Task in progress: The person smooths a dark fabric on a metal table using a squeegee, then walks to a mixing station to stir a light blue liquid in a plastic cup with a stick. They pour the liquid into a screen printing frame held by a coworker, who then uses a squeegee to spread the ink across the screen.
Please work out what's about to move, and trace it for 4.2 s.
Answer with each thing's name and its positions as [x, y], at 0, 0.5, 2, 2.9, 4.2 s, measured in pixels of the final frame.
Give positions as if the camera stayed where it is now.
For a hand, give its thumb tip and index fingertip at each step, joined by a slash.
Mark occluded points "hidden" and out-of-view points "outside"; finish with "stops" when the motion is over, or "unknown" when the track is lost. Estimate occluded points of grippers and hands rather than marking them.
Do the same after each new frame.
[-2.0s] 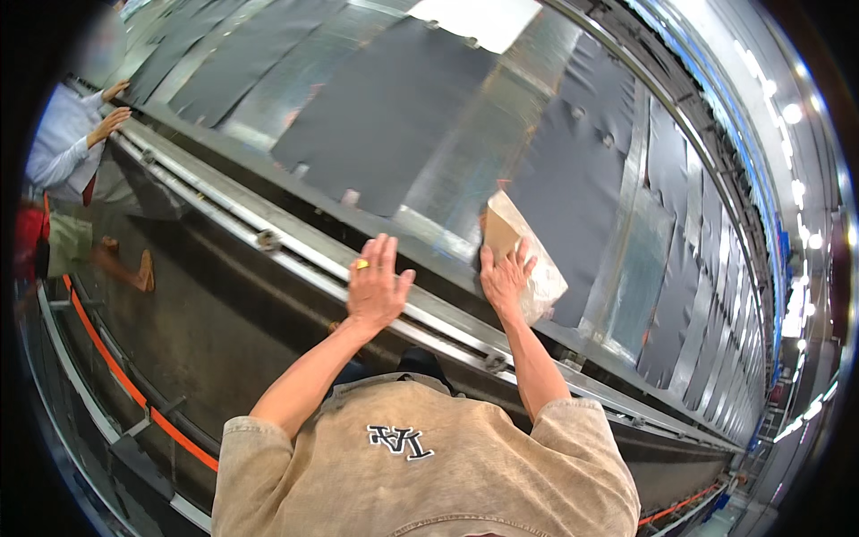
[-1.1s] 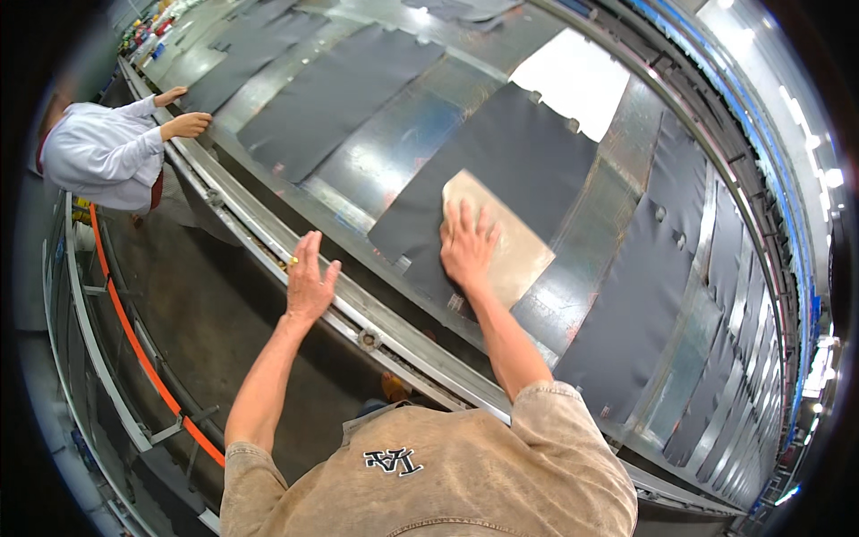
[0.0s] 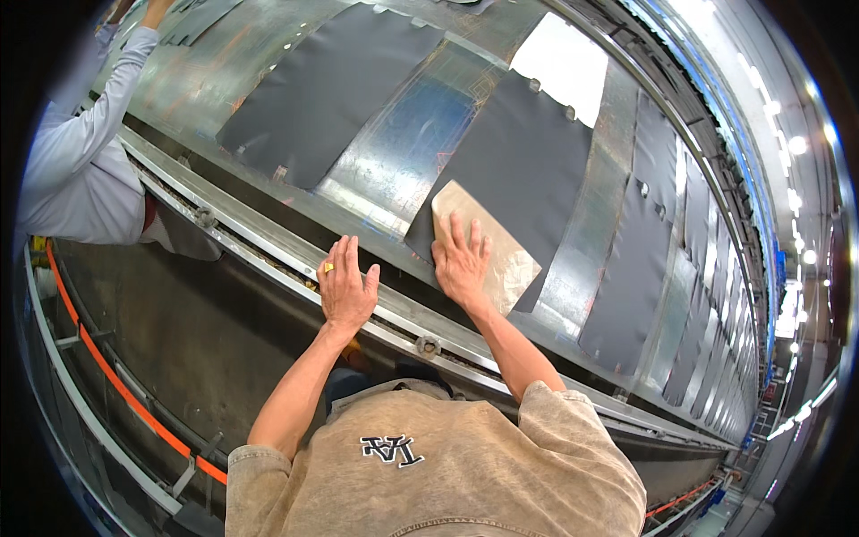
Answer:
tan flat squeegee board: [485, 247] [501, 208] [551, 178] [528, 231] [494, 225]
left hand: [373, 268]/[352, 238] [350, 264]/[335, 232] [337, 271]/[325, 237] [332, 267]/[321, 234] [349, 258]/[334, 233]
right hand: [435, 246]/[442, 219] [455, 201]/[469, 179] [516, 157]/[536, 144] [486, 223]/[499, 197] [450, 214]/[464, 200]

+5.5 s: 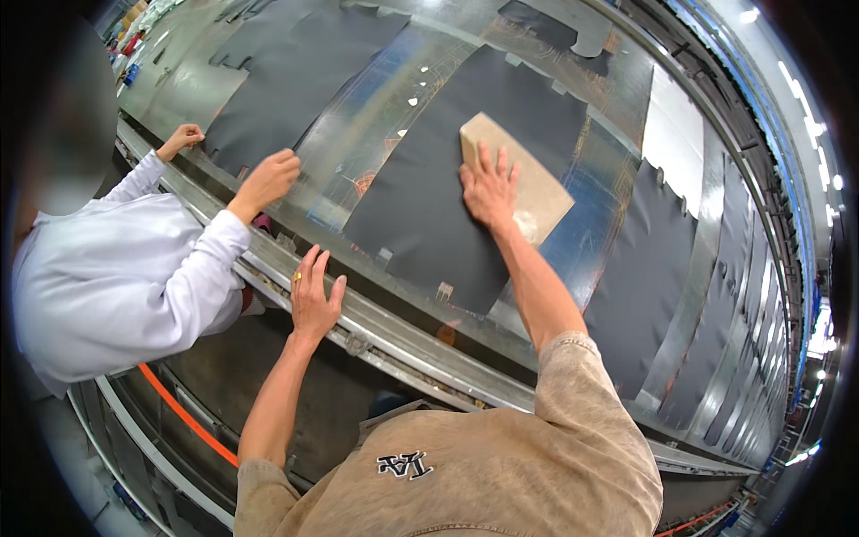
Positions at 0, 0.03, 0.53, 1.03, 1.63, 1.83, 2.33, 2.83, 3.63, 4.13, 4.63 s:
tan flat squeegee board: [515, 179] [522, 171] [540, 125] [420, 244] [477, 149] [498, 114] [468, 169] [452, 245] [457, 236] [463, 224] [406, 177]
left hand: [338, 278]/[325, 250] [339, 279]/[325, 249] [336, 282]/[321, 251] [340, 266]/[325, 238] [339, 280]/[323, 250] [339, 284]/[323, 254] [341, 275]/[324, 247] [342, 269]/[323, 243] [349, 269]/[330, 243] [370, 273]/[351, 243] [334, 297]/[334, 267]
right hand: [463, 170]/[475, 146] [469, 160]/[481, 137] [492, 106]/[506, 90] [360, 249]/[367, 217] [424, 145]/[436, 120] [448, 105]/[461, 88] [412, 173]/[419, 145] [395, 259]/[396, 227] [402, 238]/[415, 212] [427, 206]/[446, 190] [384, 154]/[404, 150]

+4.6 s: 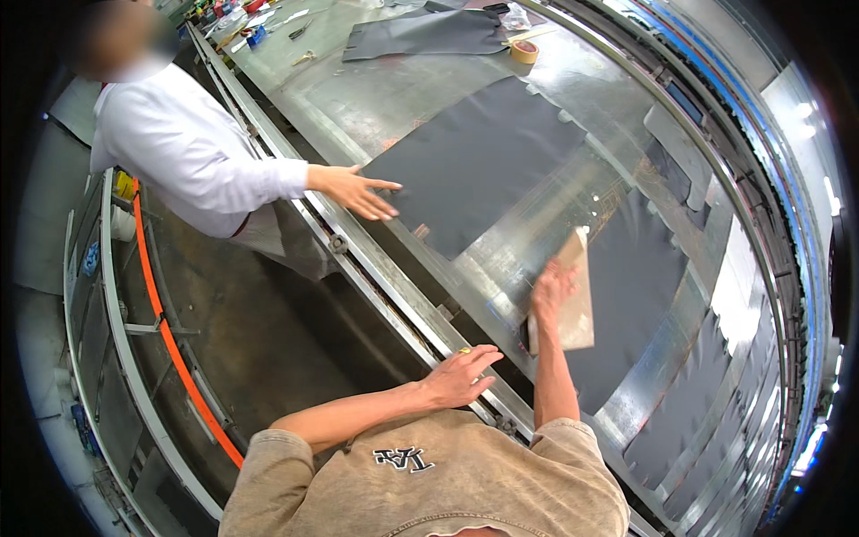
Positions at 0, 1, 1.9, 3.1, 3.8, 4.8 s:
tan flat squeegee board: [568, 293] [473, 185] [501, 171] [444, 128] [450, 9] [450, 9]
left hand: [491, 380]/[499, 355] [313, 179]/[316, 161] [315, 176]/[318, 156] [296, 160]/[295, 138] [284, 166]/[295, 145] [193, 221]/[194, 229]
right hand: [548, 262]/[556, 259] [428, 177]/[443, 160] [458, 149]/[484, 139] [453, 83]/[450, 96] [334, 99]/[349, 90] [219, 75]/[223, 68]

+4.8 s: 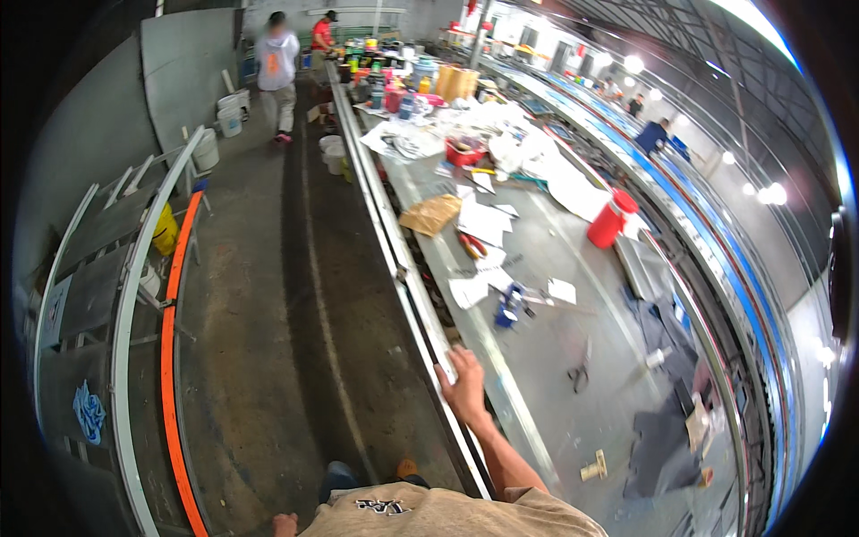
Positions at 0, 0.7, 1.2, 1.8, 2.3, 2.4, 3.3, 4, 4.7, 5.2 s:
left hand: [297, 511]/[293, 515] [237, 308]/[235, 314] [243, 305]/[242, 313] [232, 187]/[232, 193] [254, 175]/[253, 180] [256, 173]/[255, 178] [256, 130]/[255, 134] [250, 110]/[249, 113] [267, 102]/[265, 104] [260, 90]/[260, 91]
right hand: [436, 368]/[447, 353] [395, 356]/[405, 363] [331, 234]/[337, 240] [338, 224]/[344, 232] [319, 139]/[321, 145] [318, 126]/[320, 132] [311, 125]/[315, 131] [306, 116]/[309, 119] [305, 86]/[306, 88] [300, 106]/[304, 108]

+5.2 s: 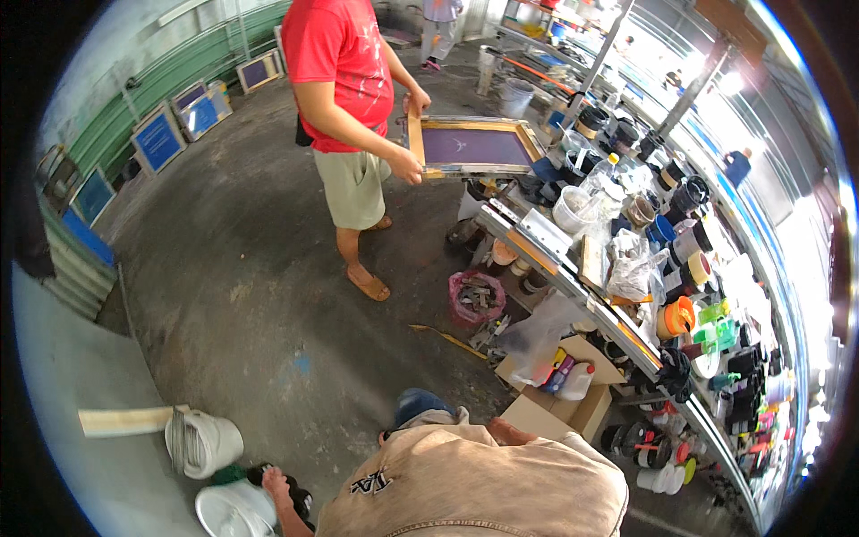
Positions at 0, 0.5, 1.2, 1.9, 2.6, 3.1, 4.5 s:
left hand: [273, 466]/[274, 466] [260, 402]/[259, 406] [208, 273]/[207, 278] [243, 188]/[238, 191] [312, 117]/[311, 118] [352, 115]/[349, 116] [549, 134]/[567, 131]
right hand: [474, 440]/[475, 429] [329, 286]/[335, 289] [320, 255]/[331, 258] [297, 137]/[301, 144] [331, 167]/[333, 178] [412, 129]/[413, 138] [464, 147]/[462, 155]

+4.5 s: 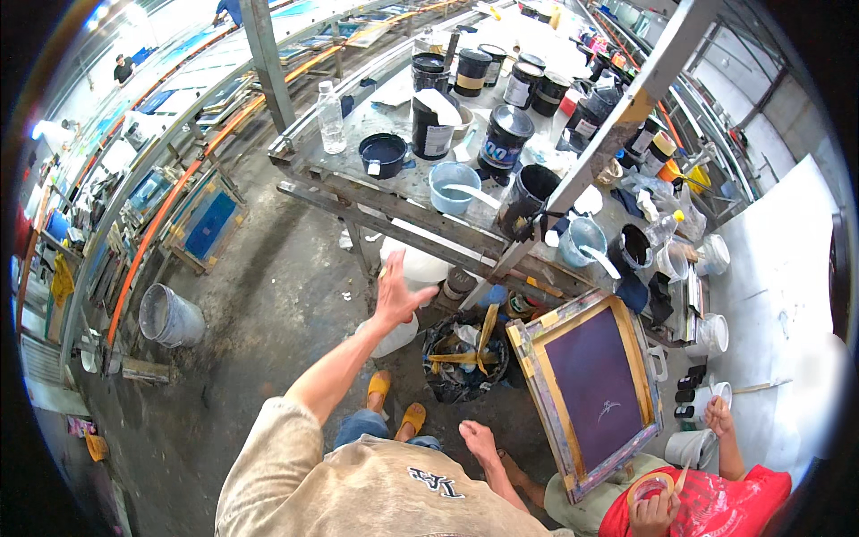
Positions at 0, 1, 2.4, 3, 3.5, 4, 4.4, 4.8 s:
clear plastic cup of light blue liquid: [454, 188] [436, 211] [428, 298] [425, 308] [362, 371] [208, 467] [156, 514] [136, 514]
white stirring stick: [474, 193] [455, 227] [446, 291] [460, 299] [384, 358] [210, 459] [137, 522] [113, 511]
left hand: [433, 289]/[400, 247] [451, 249]/[417, 207] [406, 341]/[416, 274] [399, 348]/[408, 282] [358, 396]/[339, 341] [264, 473]/[203, 443] [206, 513]/[156, 500] [179, 517]/[141, 509]
right hand: [460, 427]/[461, 423] [467, 363]/[490, 342] [473, 345]/[470, 325] [471, 353]/[475, 333] [432, 389]/[419, 368] [274, 447]/[249, 443] [176, 516]/[157, 512] [137, 499]/[126, 501]

